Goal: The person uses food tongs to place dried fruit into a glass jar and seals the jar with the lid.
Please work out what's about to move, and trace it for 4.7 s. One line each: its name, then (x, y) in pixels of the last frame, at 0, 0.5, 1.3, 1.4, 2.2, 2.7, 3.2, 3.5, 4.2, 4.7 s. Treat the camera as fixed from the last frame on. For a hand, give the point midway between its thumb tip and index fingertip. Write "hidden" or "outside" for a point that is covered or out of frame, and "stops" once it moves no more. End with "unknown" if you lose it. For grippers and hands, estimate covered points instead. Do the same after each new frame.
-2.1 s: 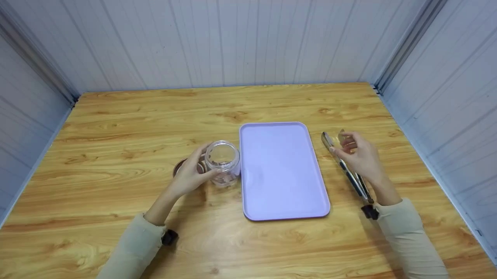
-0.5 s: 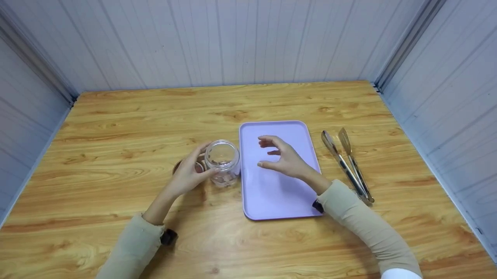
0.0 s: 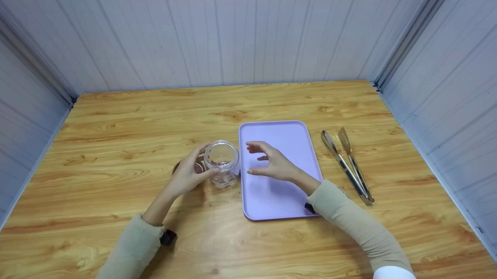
clear glass jar: (223, 163) (223, 163) (223, 163) (223, 163) (222, 163) (222, 162) (233, 153) (241, 152) (255, 160) (262, 163)
left hand: (212, 155) (212, 155) (211, 155) (211, 155) (207, 153) (176, 144) (181, 168) (182, 172) (185, 172) (187, 172)
right hand: (245, 156) (234, 159) (227, 159) (226, 160) (224, 159) (225, 159) (232, 150) (241, 149) (255, 156) (261, 161)

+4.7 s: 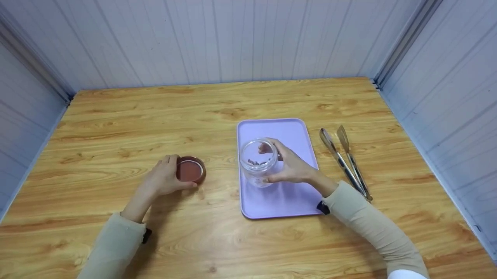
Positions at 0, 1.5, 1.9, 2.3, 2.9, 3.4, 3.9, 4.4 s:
clear glass jar: (259, 162) (274, 162) (273, 167) (270, 172) (270, 176) stops
round brown jar lid: (190, 170) (199, 161) (199, 160) (210, 166) (236, 173) (245, 175) (250, 176) (254, 177)
left hand: (185, 170) (192, 155) (192, 153) (207, 159) (239, 171) (250, 172) (253, 173) (257, 175)
right hand: (259, 159) (273, 163) (272, 169) (269, 173) (266, 176) stops

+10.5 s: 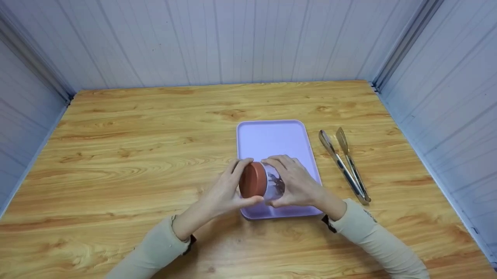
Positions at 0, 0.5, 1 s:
clear glass jar: (269, 182) (264, 178) (249, 178)
round brown jar lid: (252, 181) (248, 176) (236, 170)
left hand: (256, 178) (252, 172) (240, 166)

